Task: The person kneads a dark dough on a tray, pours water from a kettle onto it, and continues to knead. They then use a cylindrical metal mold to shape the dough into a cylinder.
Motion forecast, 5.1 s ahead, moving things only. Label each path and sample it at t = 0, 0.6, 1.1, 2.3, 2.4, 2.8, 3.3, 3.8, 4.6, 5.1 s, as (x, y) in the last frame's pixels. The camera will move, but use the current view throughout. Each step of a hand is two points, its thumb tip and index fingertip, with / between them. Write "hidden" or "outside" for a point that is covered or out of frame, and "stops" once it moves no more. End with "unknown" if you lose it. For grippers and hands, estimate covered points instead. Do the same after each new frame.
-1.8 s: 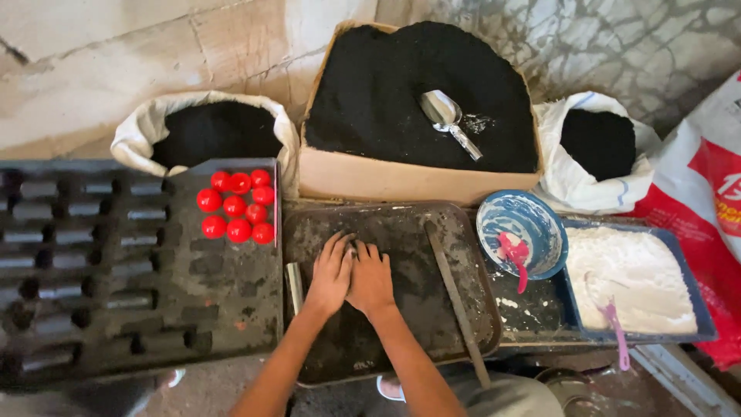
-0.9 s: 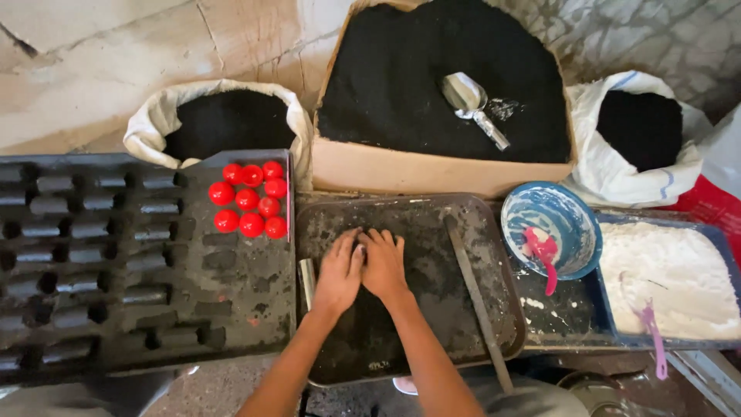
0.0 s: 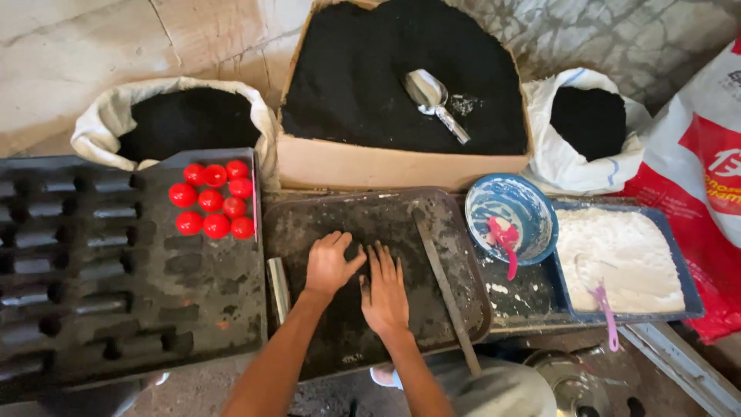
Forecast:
dark dough lump: (357, 259) (362, 277) (370, 278) (371, 268) (376, 265) (378, 269) (376, 278) (360, 273) (362, 265) (370, 260)
left hand: (362, 249)/(350, 250) (376, 303)/(371, 246) (374, 304)/(377, 257) (370, 263)/(355, 228) (384, 272)/(376, 237) (384, 268)/(376, 265) (388, 259)/(379, 254) (360, 245)/(365, 236) (357, 253)/(363, 260) (367, 257)/(369, 238)
right hand: (361, 275)/(367, 247) (376, 272)/(376, 245) (388, 266)/(393, 248) (389, 267)/(388, 251) (391, 266)/(389, 250) (394, 271)/(386, 255) (330, 323)/(385, 269) (344, 288)/(365, 241) (356, 263)/(360, 261) (365, 258)/(376, 246)

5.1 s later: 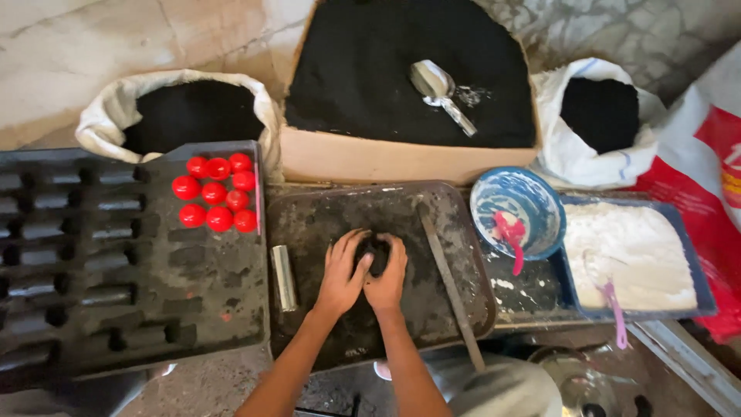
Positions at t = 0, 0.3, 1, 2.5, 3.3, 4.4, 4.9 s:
dark dough lump: (373, 254) (380, 265) (398, 265) (406, 276) (386, 272) (357, 250) (378, 238)
cylindrical metal mold: (284, 278) (284, 278) (284, 278) (282, 314) (291, 282) (322, 274) (322, 281)
left hand: (369, 251)/(371, 231) (393, 274)/(393, 240) (385, 251)/(377, 251) (298, 273)/(289, 253) (307, 290)/(297, 268) (300, 284)/(311, 271) (310, 292)/(309, 284)
right hand: (367, 252)/(378, 240) (380, 282)/(383, 242) (395, 266)/(402, 249) (398, 262)/(398, 261) (371, 273)/(385, 250) (362, 263)/(363, 248) (360, 247)/(369, 223)

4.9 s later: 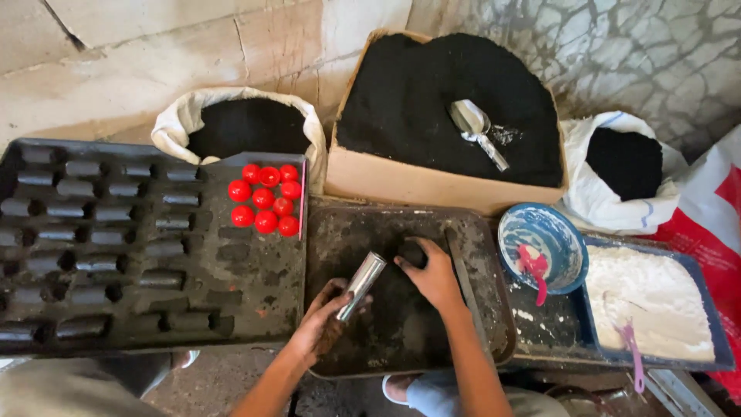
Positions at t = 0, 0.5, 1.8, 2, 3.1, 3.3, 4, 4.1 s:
dark dough lump: (412, 254) (410, 259) (416, 262) (411, 264) (344, 298) (337, 283) (389, 272) (391, 271)
cylindrical metal mold: (360, 286) (348, 287) (354, 286) (349, 281) (364, 280) (372, 276) (349, 295) (354, 297)
left hand: (349, 295)/(347, 288) (349, 297)/(332, 273) (358, 295)/(360, 278) (360, 289)/(355, 276) (338, 272)/(329, 285) (348, 285)/(337, 267) (365, 293)/(357, 294) (367, 299)/(359, 298)
right hand: (396, 260)/(405, 239) (407, 241)/(407, 245) (413, 240)/(420, 262) (409, 240)/(412, 261) (353, 288)/(360, 269) (359, 283)/(367, 270) (376, 271)/(383, 258) (371, 269)/(383, 257)

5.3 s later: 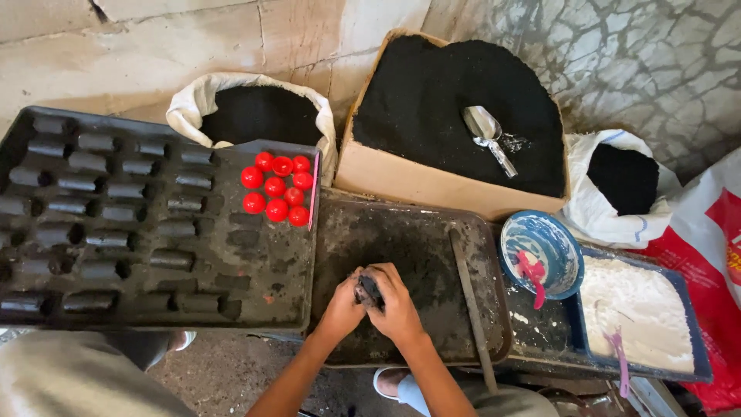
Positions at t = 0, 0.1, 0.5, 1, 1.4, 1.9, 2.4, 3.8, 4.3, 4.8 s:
dark dough lump: (370, 290) (370, 289) (364, 295) (374, 288) (381, 282) (378, 281) (380, 282) (394, 324) stops
left hand: (372, 292)/(378, 285) (373, 292)/(374, 271) (375, 293)/(376, 282) (377, 295)/(369, 274) (382, 292)/(373, 276) (375, 294)/(369, 271) (374, 293)/(372, 280) stops
right hand: (359, 290)/(362, 274) (358, 286)/(360, 275) (352, 290)/(352, 280) (364, 289)/(357, 277) (373, 281)/(366, 271) (372, 294)/(367, 277) (368, 298)/(368, 293) (374, 313)/(383, 312) (377, 327)/(387, 316) (385, 336)/(391, 325)

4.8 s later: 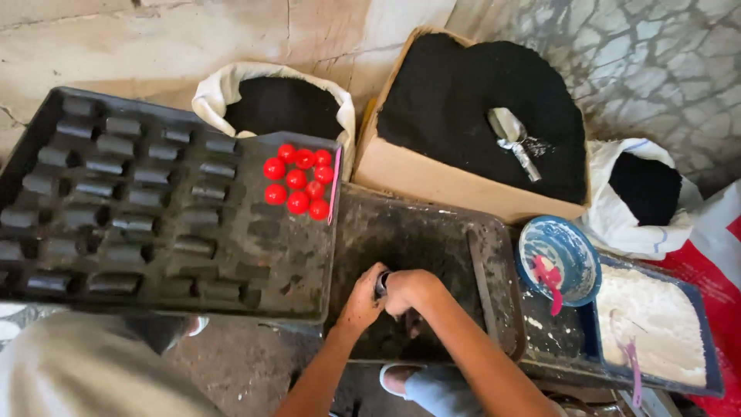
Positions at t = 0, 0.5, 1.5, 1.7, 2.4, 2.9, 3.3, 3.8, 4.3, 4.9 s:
dark dough lump: (413, 321) (411, 317) (405, 319) (406, 321) (401, 296) (411, 294) (424, 266) (417, 317) (402, 255) (407, 297)
cylindrical metal mold: (381, 284) (379, 285) (378, 285) (378, 284) (379, 258) stops
left hand: (386, 294)/(391, 280) (380, 296)/(387, 282) (390, 291)/(390, 281) (388, 290)/(388, 280) (391, 264)/(389, 257) (386, 265)/(392, 260) (391, 265)/(390, 254) (397, 261)/(390, 260) (392, 262)/(390, 257) (390, 260)/(386, 262)
right hand: (401, 332)/(407, 322) (389, 332)/(396, 311) (399, 334)/(391, 292) (385, 326)/(394, 309) (383, 294)/(389, 279) (386, 290)/(392, 279) (413, 274)/(409, 258) (415, 322)/(416, 303) (393, 262)/(399, 249) (387, 284)/(393, 281)

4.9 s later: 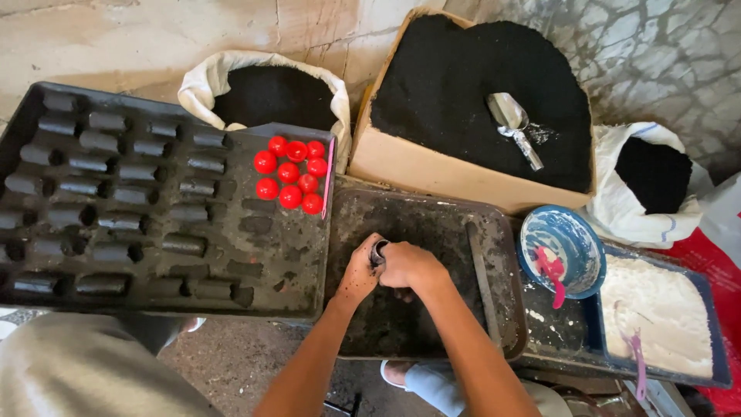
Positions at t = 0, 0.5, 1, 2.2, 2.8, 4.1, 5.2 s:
right hand: (383, 280)/(390, 276) (381, 301)/(385, 265) (388, 300)/(394, 273) (383, 288)/(389, 278) (387, 294)/(398, 277) (379, 298)/(388, 258) (382, 280)/(388, 263)

